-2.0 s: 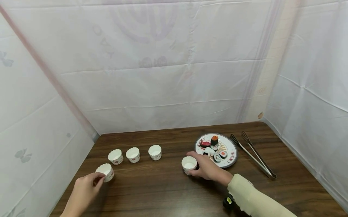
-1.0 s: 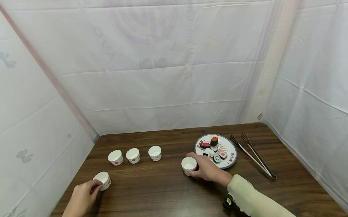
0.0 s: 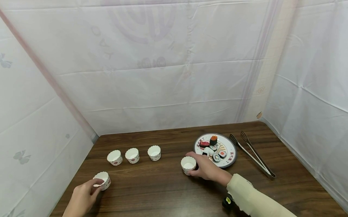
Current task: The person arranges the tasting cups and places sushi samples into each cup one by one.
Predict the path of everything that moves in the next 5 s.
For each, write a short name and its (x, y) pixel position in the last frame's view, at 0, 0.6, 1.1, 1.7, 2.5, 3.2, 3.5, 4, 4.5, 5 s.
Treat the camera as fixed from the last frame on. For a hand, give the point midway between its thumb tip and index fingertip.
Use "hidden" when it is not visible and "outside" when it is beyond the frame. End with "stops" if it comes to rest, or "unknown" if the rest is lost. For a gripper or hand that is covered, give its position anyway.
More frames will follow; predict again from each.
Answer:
left hand: (97, 186) (116, 170) (138, 164) (163, 163) (181, 168) (182, 171) (182, 171) (182, 171) (181, 171) (179, 167)

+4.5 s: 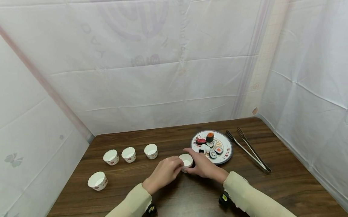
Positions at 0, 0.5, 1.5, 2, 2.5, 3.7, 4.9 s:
white paper cup: (186, 161) (183, 157) (170, 155) (158, 157) (143, 161) (123, 173) (123, 178)
left hand: (178, 168) (176, 165) (165, 163) (152, 164) (138, 168) (118, 182) (117, 185)

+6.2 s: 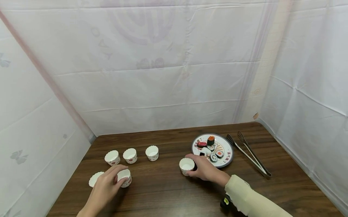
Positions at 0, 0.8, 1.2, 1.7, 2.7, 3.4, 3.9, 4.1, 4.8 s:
white paper cup: (187, 165) (188, 166) (188, 166) (189, 166) (189, 166) (189, 166) (189, 166) (188, 166) (180, 159)
left hand: (123, 175) (154, 164) (167, 163) (179, 168) (179, 172) (179, 172) (179, 172) (179, 172) (172, 166)

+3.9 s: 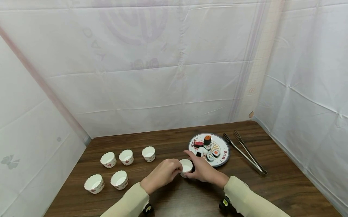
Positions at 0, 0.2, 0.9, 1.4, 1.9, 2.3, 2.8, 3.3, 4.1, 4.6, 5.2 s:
white paper cup: (186, 166) (185, 166) (177, 159) (159, 161) (149, 170) (147, 174) stops
white paper cup: (186, 169) (186, 170) (186, 169) (185, 169) (185, 168) (185, 169) (185, 168) (184, 167) (175, 159) (171, 158) (171, 159)
left hand: (176, 173) (176, 172) (169, 166) (152, 169) (141, 176) (140, 181) (139, 182) stops
right hand: (179, 163) (180, 163) (180, 163) (179, 164) (180, 163) (179, 164) (179, 164) (177, 163) (168, 157) (164, 157) (164, 158)

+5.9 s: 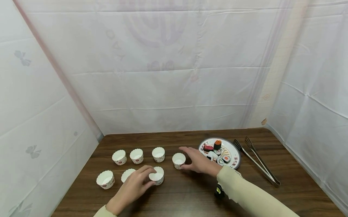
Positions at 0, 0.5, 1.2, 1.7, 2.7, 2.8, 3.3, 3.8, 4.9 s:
metal tongs: (258, 162) (258, 162) (258, 162) (258, 162) (258, 162) (258, 162) (256, 160) (255, 159) (254, 152)
left hand: (151, 179) (148, 176) (131, 171) (111, 169) (100, 176) stops
right hand: (175, 157) (185, 153) (208, 147) (230, 148) (248, 158) (248, 158) (250, 159) (250, 159) (255, 155)

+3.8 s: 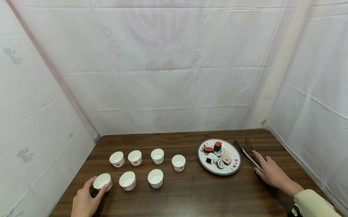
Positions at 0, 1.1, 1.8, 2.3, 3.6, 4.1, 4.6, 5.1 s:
metal tongs: (257, 162) (256, 154) (250, 163) (250, 166) (247, 165) (246, 159) (233, 153) (217, 150)
sushi roll with pink center: (227, 160) (227, 160) (227, 160) (227, 160) (228, 159) (226, 155) (214, 149) (197, 149)
right hand: (250, 161) (256, 157) (254, 167) (254, 171) (253, 169) (252, 164) (241, 157) (223, 154)

